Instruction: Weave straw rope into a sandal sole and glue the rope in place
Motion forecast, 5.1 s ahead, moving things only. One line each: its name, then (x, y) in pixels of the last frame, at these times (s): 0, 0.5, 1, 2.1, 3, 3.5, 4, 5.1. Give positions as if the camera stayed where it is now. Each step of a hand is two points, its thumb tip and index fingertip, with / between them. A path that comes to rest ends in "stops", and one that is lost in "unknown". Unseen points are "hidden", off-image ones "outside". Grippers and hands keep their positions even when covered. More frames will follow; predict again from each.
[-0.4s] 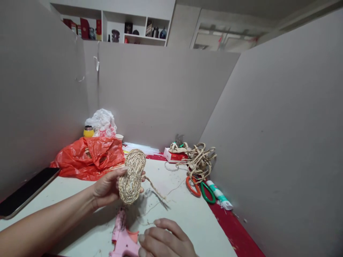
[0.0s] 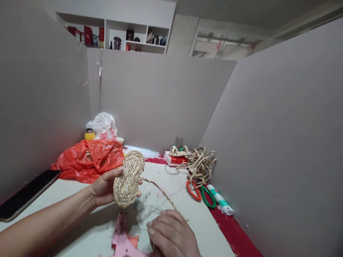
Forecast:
woven straw sandal sole with rope tail: (129, 179) (132, 189) (134, 194) (139, 204) (125, 172) (126, 177) (127, 177) (130, 177)
pink hot glue gun: (123, 243) (123, 243) (123, 243) (123, 243) (124, 243) (167, 204) (160, 183) (162, 185)
left hand: (122, 170)/(137, 173) (124, 178)/(142, 186) (125, 183)/(145, 191) (132, 192)/(151, 200) (127, 165)/(129, 169) (128, 168)/(129, 172) unknown
right hand: (152, 239)/(150, 236) (162, 227)/(153, 224) (160, 213)/(156, 202) (156, 211)/(152, 209) outside/(130, 236) (151, 205)/(156, 199) (143, 184)/(147, 183) (148, 187)/(148, 187)

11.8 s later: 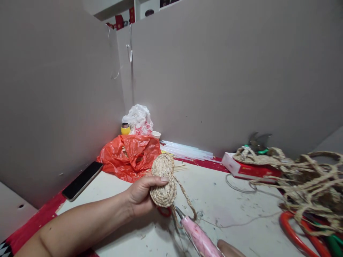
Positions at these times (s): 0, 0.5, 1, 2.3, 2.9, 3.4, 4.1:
woven straw sandal sole with rope tail: (163, 181) (156, 170) (174, 197) (178, 204) (176, 201) (174, 200) (171, 196)
left hand: (168, 183)/(171, 181) (165, 174)/(164, 174) (187, 209)/(190, 208) (191, 215)/(191, 214) (188, 209)/(188, 208) (185, 205)/(186, 206) (183, 197)/(185, 199)

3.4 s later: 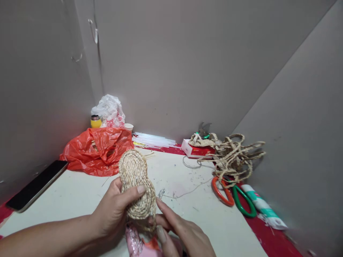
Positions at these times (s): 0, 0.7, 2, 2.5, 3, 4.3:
woven straw sandal sole with rope tail: (137, 185) (134, 183) (135, 185) (132, 180) (130, 175) (130, 196)
left hand: (145, 188)/(147, 188) (144, 181)/(146, 182) (143, 182)/(144, 183) (144, 179)/(140, 187) (150, 187)/(151, 198) (143, 188)/(145, 186)
right hand: (164, 229)/(160, 200) (162, 232)/(156, 206) (157, 220)/(150, 207) (148, 212)/(153, 206) (145, 209)/(150, 202) (150, 198)/(153, 182)

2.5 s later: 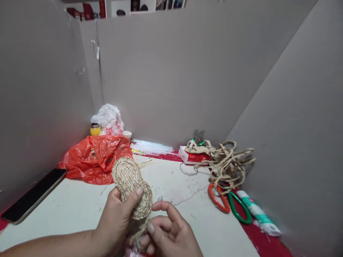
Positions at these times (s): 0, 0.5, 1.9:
woven straw sandal sole with rope tail: (132, 188) (130, 183) (130, 204)
left hand: (143, 187)/(139, 195) (148, 194)/(150, 205) (142, 196)/(144, 194)
right hand: (147, 220)/(151, 214) (144, 216)/(148, 209) (148, 205)/(151, 190)

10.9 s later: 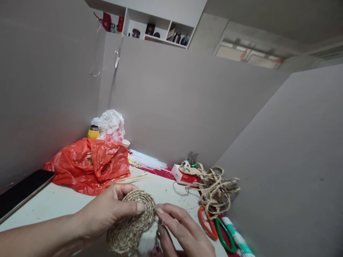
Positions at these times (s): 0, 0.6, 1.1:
left hand: (149, 209)/(148, 207) (149, 206)/(148, 206) (146, 201)/(148, 200)
right hand: (167, 225)/(157, 211) (161, 218)/(159, 213) (164, 228)/(157, 216)

